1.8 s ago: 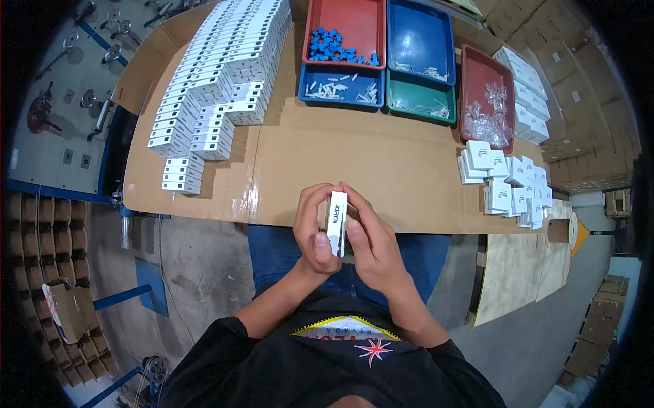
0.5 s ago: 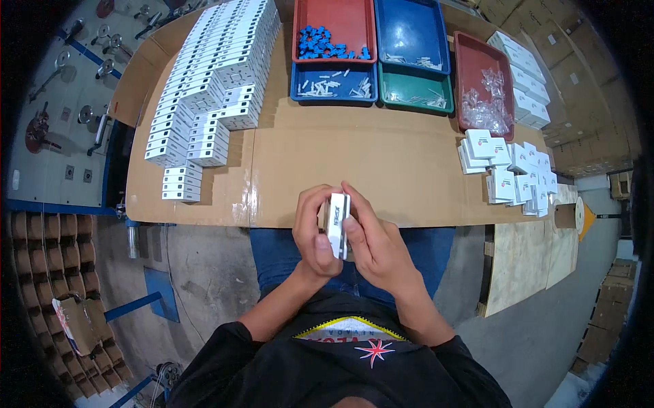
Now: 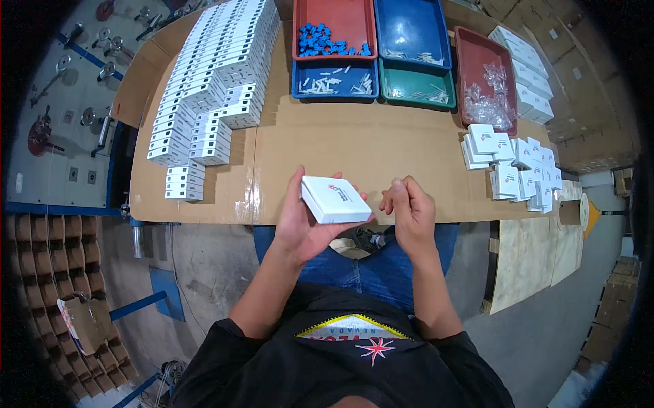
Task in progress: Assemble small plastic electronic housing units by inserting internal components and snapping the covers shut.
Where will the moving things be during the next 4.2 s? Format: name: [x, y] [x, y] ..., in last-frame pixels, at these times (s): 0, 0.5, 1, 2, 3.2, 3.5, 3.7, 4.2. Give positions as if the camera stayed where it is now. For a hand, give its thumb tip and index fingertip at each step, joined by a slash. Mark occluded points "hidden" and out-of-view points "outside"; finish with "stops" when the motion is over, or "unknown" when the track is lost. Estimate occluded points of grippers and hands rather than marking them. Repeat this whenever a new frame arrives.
white plastic housing base: [333, 206] [343, 206] [331, 189] [336, 201] [373, 228] [370, 210] [365, 218] [364, 219]
white square housing cover: [336, 195] [346, 195] [343, 181] [347, 189] [384, 217] [384, 215] [381, 224] [378, 225]
left hand: [293, 169]/[343, 172] [312, 168]/[370, 183] [348, 192]/[324, 154] [362, 217]/[314, 159] [377, 244]/[367, 215] [386, 258]/[349, 172] [390, 258]/[348, 178] [389, 255]/[345, 183]
right hand: [388, 187]/[385, 194] [354, 230]/[348, 182] [362, 223]/[362, 170] [374, 217]/[353, 177] [388, 236]/[365, 200] [381, 248]/[369, 204] [375, 258]/[363, 218] [379, 254]/[362, 217]

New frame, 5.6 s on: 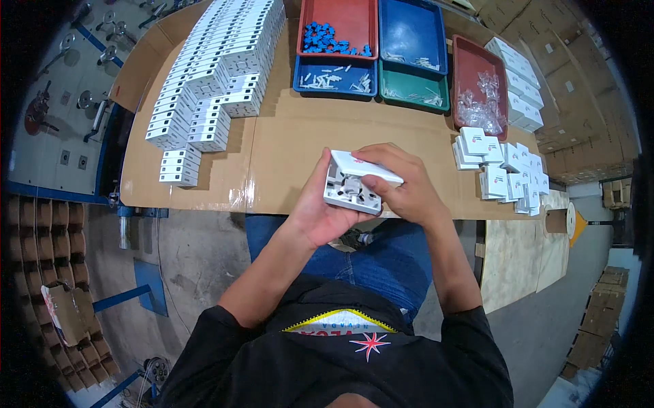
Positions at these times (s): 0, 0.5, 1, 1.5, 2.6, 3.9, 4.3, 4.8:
white plastic housing base: [352, 190] [347, 180] [334, 168] stops
white square housing cover: [366, 168] [402, 144] [382, 169] stops
small clear plastic bag: hidden hidden hidden hidden hidden hidden [453, 126] [406, 182]
left hand: [323, 149]/[365, 156] [329, 160]/[351, 159] [338, 188]/[316, 147] [331, 191]/[322, 150] [295, 177]/[296, 188] [301, 181]/[298, 189] [369, 159]/[368, 149] [378, 153]/[380, 160]
right hand: [360, 186]/[357, 158] [413, 142]/[406, 133] [390, 183]/[402, 171] [383, 195]/[387, 175] [490, 115]/[491, 126] [482, 101]/[483, 100] [466, 133]/[463, 132] [414, 183]/[413, 184]

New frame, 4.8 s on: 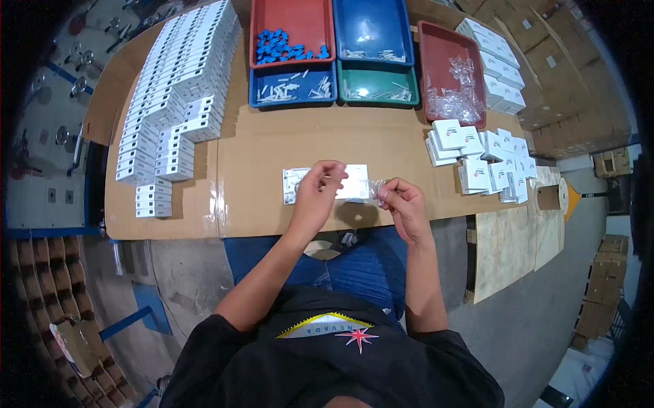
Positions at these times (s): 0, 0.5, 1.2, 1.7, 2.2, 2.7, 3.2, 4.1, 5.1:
small clear plastic bag: [372, 192] [343, 205] [342, 210] [331, 206] [334, 217] [335, 213] [332, 212] [329, 212] [319, 212]
left hand: [339, 165]/[342, 171] [333, 193]/[325, 190] [338, 215]/[335, 210] [326, 208]/[322, 209] [335, 222]/[339, 209] [323, 210]/[323, 219] [321, 208]/[318, 214] [334, 227]/[334, 196] [331, 222]/[330, 200]
right hand: [381, 192]/[380, 193] [357, 203]/[357, 204] [346, 205]/[344, 205] [343, 221]/[336, 211] [342, 221]/[336, 214] [348, 214]/[346, 208] [345, 210]/[343, 206] [339, 207]/[337, 204] [343, 219]/[330, 210]

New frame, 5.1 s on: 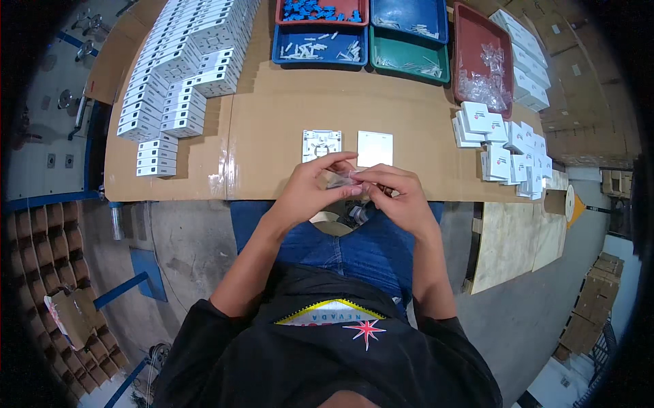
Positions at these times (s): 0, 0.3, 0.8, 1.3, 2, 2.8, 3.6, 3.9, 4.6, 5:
small clear plastic bag: [342, 178] [342, 182] [340, 179] [311, 154] [305, 155] [309, 157] [314, 153] stops
thin clear plastic sleeve: hidden hidden hidden hidden hidden [417, 91] [326, 144] hidden hidden hidden
left hand: [354, 191]/[355, 167] [355, 196]/[355, 179] [349, 192]/[348, 172] [320, 161]/[312, 145] [312, 154]/[301, 142] [317, 156]/[305, 146] [323, 158]/[314, 141] stops
right hand: [368, 188]/[355, 178] [370, 194]/[354, 183] [368, 180]/[357, 166] [406, 126]/[403, 119] [410, 68]/[406, 64] [410, 92]/[410, 86] [327, 148]/[327, 144] [327, 148]/[327, 145] [343, 61]/[342, 58] [333, 51]/[332, 47]

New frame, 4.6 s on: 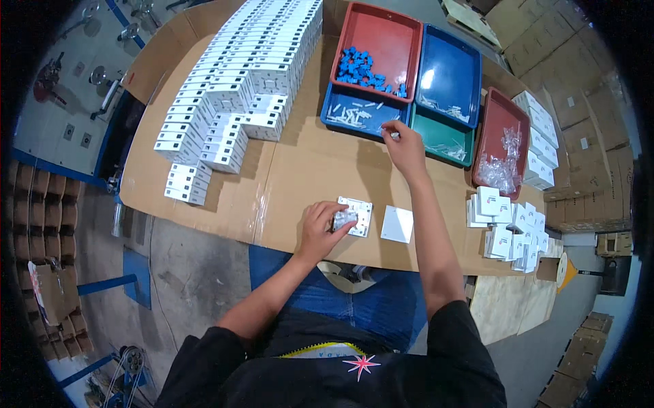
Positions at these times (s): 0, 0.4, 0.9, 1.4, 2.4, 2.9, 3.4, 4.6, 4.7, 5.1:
small clear plastic bag: [344, 218] [344, 222] [344, 220] [345, 217] [342, 218] [343, 216] [334, 218] [327, 230] [328, 229] [355, 214]
small white plastic wall plug: hidden hidden [383, 119] [367, 212] hidden hidden hidden hidden hidden hidden
small white plastic insert: hidden hidden hidden hidden hidden hidden hidden [456, 114] [466, 127] [432, 200]
left hand: [351, 224]/[345, 209] [350, 225]/[343, 210] [351, 224]/[343, 209] [353, 223]/[346, 208] [349, 223]/[348, 205] [348, 219]/[341, 204] [339, 219]/[331, 209] [333, 236]/[326, 223] [333, 235]/[326, 222] [369, 219]/[361, 198]
right hand: [383, 134]/[382, 130] [372, 117]/[372, 113] [387, 127]/[389, 125] [373, 215]/[372, 214] [351, 215]/[353, 210] [365, 218]/[365, 211] [431, 188]/[431, 185] [450, 113]/[451, 109] [454, 125]/[452, 120] [437, 197]/[435, 187]

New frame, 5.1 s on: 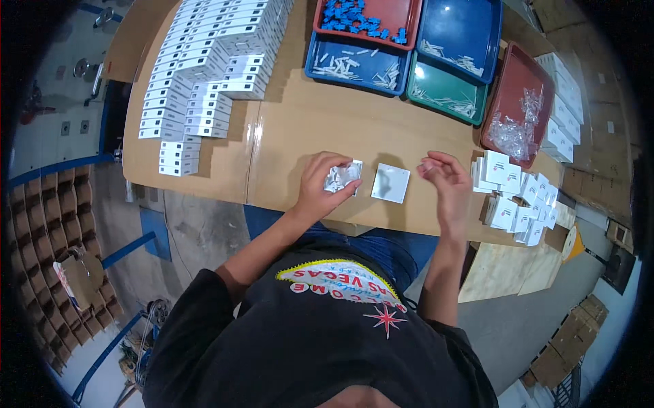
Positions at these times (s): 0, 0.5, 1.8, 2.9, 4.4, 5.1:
small clear plastic bag: [340, 177] [357, 182] [322, 169] [336, 167] [373, 167] [373, 161]
left hand: [355, 181]/[346, 161] [369, 189]/[366, 167] [331, 170]/[319, 157] [347, 169]/[338, 148] [365, 169]/[369, 158] [358, 159]/[365, 155]
right hand: [431, 164]/[431, 151] [377, 181]/[380, 163] [347, 71]/[352, 65] [373, 144]/[374, 140] [381, 166]/[377, 164] [384, 167]/[381, 161]

